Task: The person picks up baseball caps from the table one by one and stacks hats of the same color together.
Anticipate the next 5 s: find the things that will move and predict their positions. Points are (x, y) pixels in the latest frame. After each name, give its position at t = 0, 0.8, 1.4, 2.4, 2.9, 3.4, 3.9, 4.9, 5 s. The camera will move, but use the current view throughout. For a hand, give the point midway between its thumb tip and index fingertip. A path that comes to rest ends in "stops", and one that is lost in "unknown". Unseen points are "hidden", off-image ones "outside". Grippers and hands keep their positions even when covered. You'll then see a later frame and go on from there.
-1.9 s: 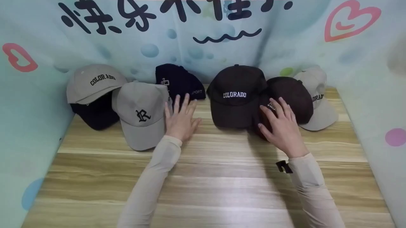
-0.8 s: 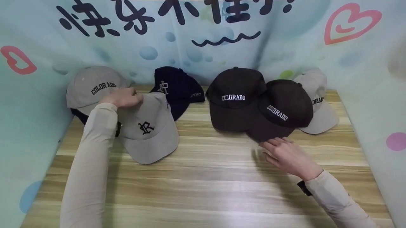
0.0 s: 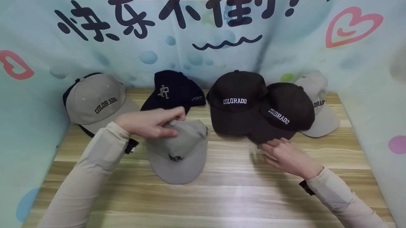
gray cap with R logo: (178, 151) (188, 150) stops
gray COLORADO cap: (318, 106) (318, 106) (318, 106) (318, 106) (317, 107) (314, 107) (318, 106) (306, 61) (305, 60)
left hand: (177, 124) (194, 113) (199, 139) (182, 175) (185, 174) stops
right hand: (260, 148) (257, 146) (273, 128) (303, 91) (302, 76) (297, 81) (311, 76) (302, 36) (302, 34)

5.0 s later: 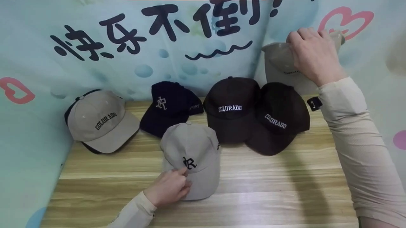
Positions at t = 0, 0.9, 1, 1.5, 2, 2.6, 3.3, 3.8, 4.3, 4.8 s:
gray cap with R logo: (191, 160) (194, 157) (194, 156) (192, 155) (190, 126) stops
gray COLORADO cap: (292, 65) (253, 82) (244, 89) (223, 120) (206, 145) (193, 164) (194, 178) (191, 174) (192, 173) (196, 167)
left hand: (186, 184) (193, 181) (193, 180) (195, 177) (188, 182) (179, 181) (174, 189) (177, 192) (178, 193) (184, 190)
right hand: (290, 38) (267, 41) (260, 51) (240, 88) (221, 117) (193, 143) (183, 144) (178, 137) (192, 161) (198, 158)

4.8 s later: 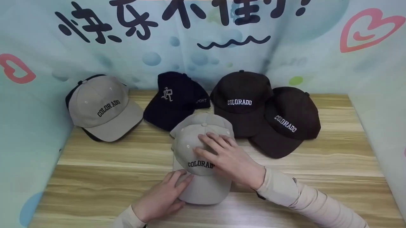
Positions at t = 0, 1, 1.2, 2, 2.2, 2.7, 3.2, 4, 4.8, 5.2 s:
gray COLORADO cap: (105, 108) (105, 108) (105, 108) (109, 108) (110, 114) (114, 117) (110, 118) (129, 122) (185, 187) (205, 184)
left hand: (188, 185) (132, 129) (114, 110) (96, 86) (98, 89) (93, 82) (107, 83) (114, 90) (175, 145) (210, 143)
right hand: (204, 153) (222, 160) (226, 159) (229, 157) (231, 157) (231, 159) (231, 161) (235, 161) (237, 160) (242, 161)

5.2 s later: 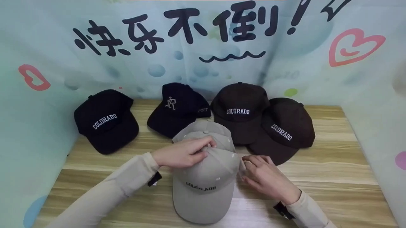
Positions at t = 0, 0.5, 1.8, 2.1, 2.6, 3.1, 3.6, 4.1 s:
gray COLORADO cap: (204, 183) (203, 179) (193, 175) (183, 173) (174, 170) (164, 163) (161, 161) (161, 160)
dark brown COLORADO cap: (284, 130) (284, 130) (284, 130) (284, 130) (284, 130) (283, 130) (284, 129) (292, 121)
left hand: (210, 148) (219, 148) (208, 162) (198, 159) (187, 156) (177, 150) (173, 146) (174, 146)
right hand: (240, 167) (243, 167) (242, 167) (244, 163) (265, 139) (291, 103) (294, 97) (301, 92)

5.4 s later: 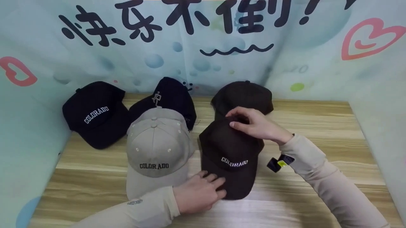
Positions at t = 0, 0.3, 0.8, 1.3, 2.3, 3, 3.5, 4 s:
dark brown COLORADO cap: (231, 157) (231, 155) (231, 155) (231, 155) (232, 151) (231, 148) (229, 140) (227, 136)
dark brown COLORADO cap: (242, 100) (242, 100) (240, 107) (243, 108) (268, 101) (281, 88) (293, 91) (291, 109)
left hand: (217, 193) (219, 195) (218, 197) (222, 194) (221, 195) (220, 192) (221, 183) (223, 178)
right hand: (228, 117) (236, 109) (254, 90) (253, 84) (265, 77) (288, 56) (303, 58) (293, 81)

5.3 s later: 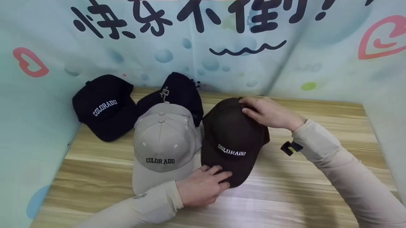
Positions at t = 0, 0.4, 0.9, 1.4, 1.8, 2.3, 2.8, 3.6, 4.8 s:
dark brown COLORADO cap: (234, 142) (234, 142) (232, 146) (232, 155) stops
navy cap with R logo: (174, 94) (174, 94) (174, 94) (174, 94) (174, 94) (174, 94) (174, 94) (176, 94) (164, 92)
left hand: (221, 185) (224, 184) (228, 191) (228, 196) (222, 191) (204, 162) (196, 114) (192, 92) (190, 85)
right hand: (239, 102) (230, 109) (225, 118) (228, 124) (229, 119) (232, 114) (253, 119) (268, 132) (266, 136)

